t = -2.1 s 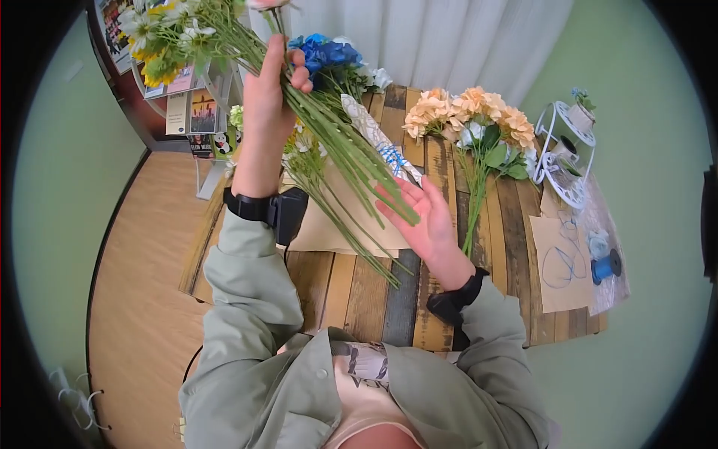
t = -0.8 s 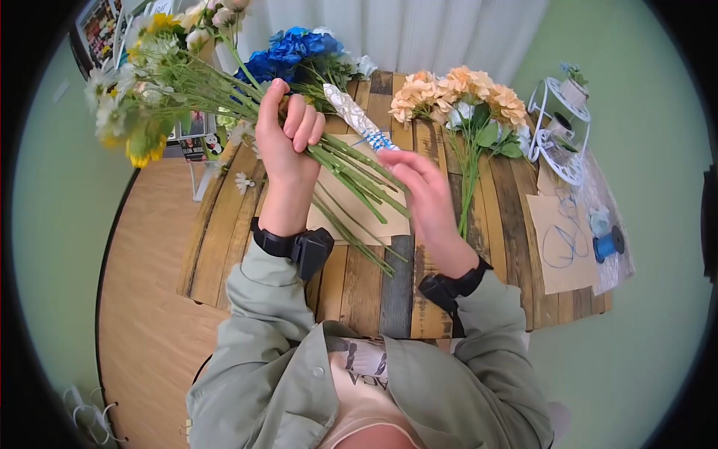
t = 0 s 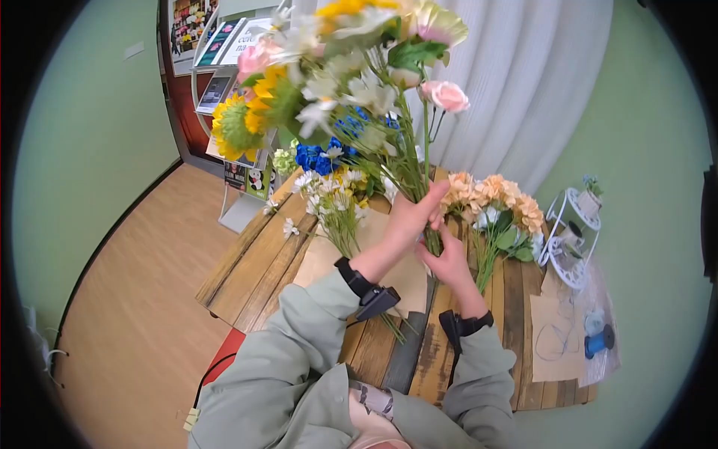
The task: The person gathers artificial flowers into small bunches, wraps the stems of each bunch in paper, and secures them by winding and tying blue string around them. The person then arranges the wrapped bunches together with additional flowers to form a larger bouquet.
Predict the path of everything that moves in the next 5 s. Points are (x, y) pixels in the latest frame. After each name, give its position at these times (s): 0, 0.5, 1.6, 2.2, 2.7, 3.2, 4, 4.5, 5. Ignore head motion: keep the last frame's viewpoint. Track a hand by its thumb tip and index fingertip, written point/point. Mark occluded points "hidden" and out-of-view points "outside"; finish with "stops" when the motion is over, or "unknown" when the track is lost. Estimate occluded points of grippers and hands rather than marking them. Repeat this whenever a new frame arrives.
mixed bouquet of roses, sunflowers and daisies: (365, 112) (515, 149) (252, 126) (211, 142) (292, 118) (299, 149) (394, 151) (547, 152) (518, 185)
bunch of white daisies: (341, 230) (341, 230) (341, 230) (342, 225) (466, 89) (324, 125) hidden hidden hidden
long-stemmed yellow sunflower: hidden hidden hidden hidden (293, 28) (360, 30) (431, 43) (517, 71) (591, 132)
left hand: (444, 184)/(434, 199) (486, 234)/(477, 204) (346, 157)/(333, 185) (283, 144)/(268, 181) (371, 171)/(369, 201) (405, 201)/(413, 209) (436, 227)/(443, 214) (363, 95)/(366, 82) (446, 235)/(459, 118)
right hand: (419, 245)/(429, 229) (458, 234)/(464, 218) (389, 255)/(399, 229) (375, 288)/(382, 288) (472, 221)/(462, 225) (389, 238)/(401, 202) (428, 214)/(433, 202) (479, 258)/(488, 263) (502, 240)/(503, 243)

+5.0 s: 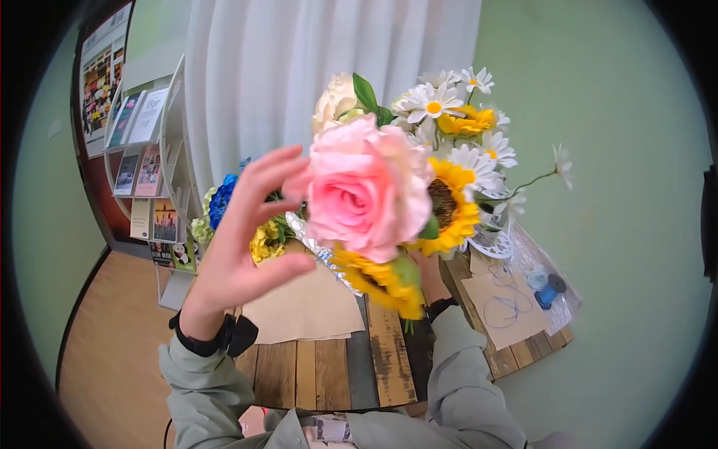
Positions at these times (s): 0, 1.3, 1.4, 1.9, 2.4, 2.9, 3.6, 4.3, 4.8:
mixed bouquet of roses, sunflowers and daisies: (409, 191) (328, 245) (323, 242) (315, 237) (308, 190) (293, 209) (276, 220) (271, 194) (280, 171)
long-stemmed yellow sunflower: (466, 121) (298, 198) (289, 185) (108, 104) (192, 132) (245, 113) (253, 127) hidden hidden
left hand: (306, 249)/(297, 168) (292, 217)/(304, 171) (288, 203)/(294, 159) (114, 118)/(107, 97) (192, 152)/(185, 119) (254, 122)/(241, 100) (259, 126)/(242, 107) (326, 253)/(325, 245) (315, 187)/(313, 207)
right hand: (411, 242)/(413, 245) (390, 260)/(390, 251) (388, 260)/(390, 250) (399, 250)/(402, 243) (375, 241)/(384, 236) (366, 239)/(365, 263) (335, 279)/(340, 267) (322, 262)/(329, 253) (341, 254)/(323, 257)

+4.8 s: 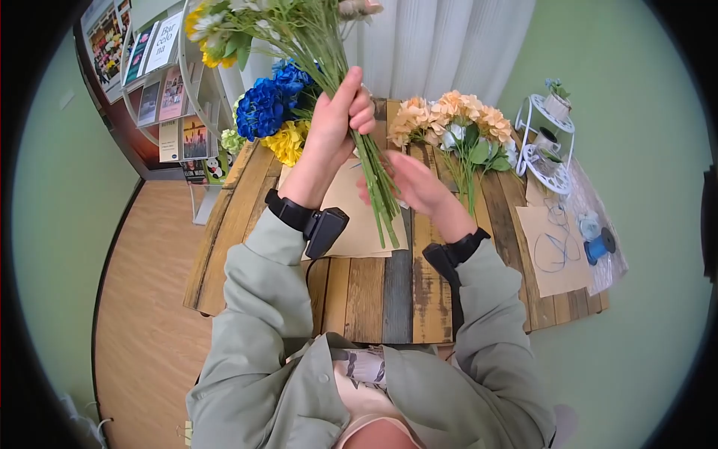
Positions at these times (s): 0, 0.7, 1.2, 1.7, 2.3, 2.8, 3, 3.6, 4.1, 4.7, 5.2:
mixed bouquet of roses, sunflowers and daisies: (309, 51) (278, 50) (258, 35) (257, 58) (271, 80) (471, 81) (450, 71) (434, 47) (405, 66) (388, 64) (345, 57)
long-stemmed yellow sunflower: hidden hidden hidden outside outside (589, 37) (607, 69) (590, 33) outside outside outside
left hand: (356, 70)/(353, 95) (367, 77)/(347, 94) (366, 84)/(356, 104) (390, 104)/(377, 117) (410, 112)/(393, 118) (326, 115)/(325, 116) (292, 130)/(286, 136) (330, 113)/(290, 57) (459, 214)/(476, 196) (415, 90)/(422, 73) (421, 134)/(428, 111)
right hand: (389, 157)/(366, 160) (387, 175)/(361, 171) (376, 139)/(382, 121) (364, 156)/(367, 142) (383, 127)/(387, 126) (472, 137)/(473, 146) (461, 145)/(462, 157) (457, 145)/(459, 156) (445, 151)/(451, 157) (428, 150)/(437, 157) (395, 168)/(401, 168)

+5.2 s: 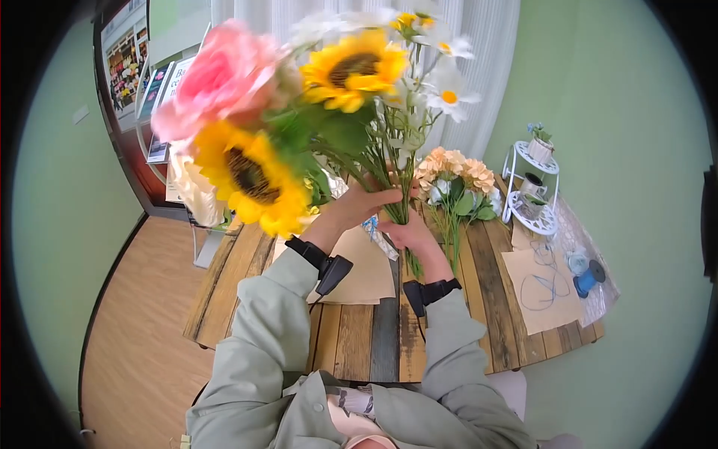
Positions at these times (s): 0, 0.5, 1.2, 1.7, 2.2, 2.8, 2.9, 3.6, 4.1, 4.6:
mixed bouquet of roses, sunflowers and daisies: (337, 123) (318, 131) (296, 147) (297, 154) (396, 155) (454, 174) (454, 169) (408, 122) (391, 149) (424, 129)
long-stemmed yellow sunflower: (412, 22) (365, 24) (304, 34) (293, 47) hidden hidden hidden hidden hidden hidden
left hand: (398, 192)/(406, 171) (389, 198)/(392, 191) (378, 207)/(380, 191) (393, 203)/(385, 197) (409, 189)/(407, 172) (327, 188)/(349, 186) (325, 204)/(348, 188) (335, 131)/(317, 77) (369, 226)/(380, 202) (345, 168)/(336, 134)
right hand: (380, 223)/(386, 223) (372, 230)/(378, 229) (365, 229)/(371, 224) (368, 224)/(380, 220) (388, 220)/(392, 209) (436, 214)/(442, 205) (433, 223)/(439, 215) (413, 199)/(420, 203) (411, 199)/(416, 200) (414, 194)/(416, 196)

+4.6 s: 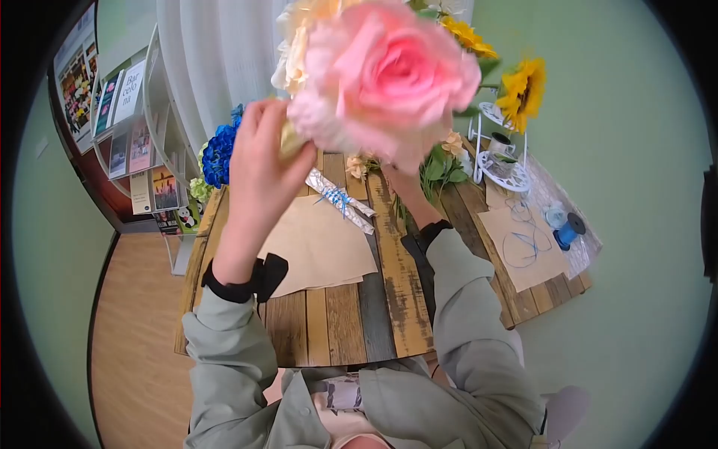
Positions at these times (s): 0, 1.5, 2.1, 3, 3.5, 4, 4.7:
mixed bouquet of roses, sunflowers and daisies: (387, 95) (320, 92) (318, 111) (298, 90) (288, 103) (288, 99) (306, 91)
left hand: (308, 144)/(295, 108) (323, 125)/(329, 115) (335, 153)/(329, 138) (273, 104)/(310, 100) (298, 151)/(288, 141) (310, 135)/(307, 121) (311, 157)/(309, 125)
right hand: (382, 164)/(384, 166) (354, 179)/(361, 184) (350, 181)/(358, 184) (344, 190)/(351, 193) (358, 176)/(364, 177) (346, 186)/(352, 186) (344, 188)/(348, 188)

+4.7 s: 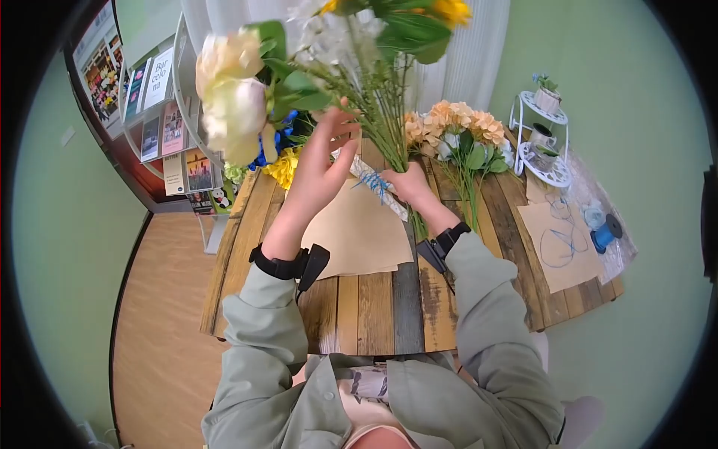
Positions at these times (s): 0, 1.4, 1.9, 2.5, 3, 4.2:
mixed bouquet of roses, sunflowers and daisies: (342, 73) (372, 73) (404, 148) (405, 116) (517, 79) (220, 130)
left hand: (349, 141)/(346, 107) (346, 147)/(340, 120) (327, 217)/(324, 206) (353, 179)/(353, 170) (343, 159)/(345, 182) (270, 142)/(271, 159)
right hand: (383, 174)/(387, 174) (397, 156)/(401, 159) (467, 241)/(469, 236) (421, 178)/(420, 180) (459, 130)/(457, 133) (309, 220)/(308, 223)

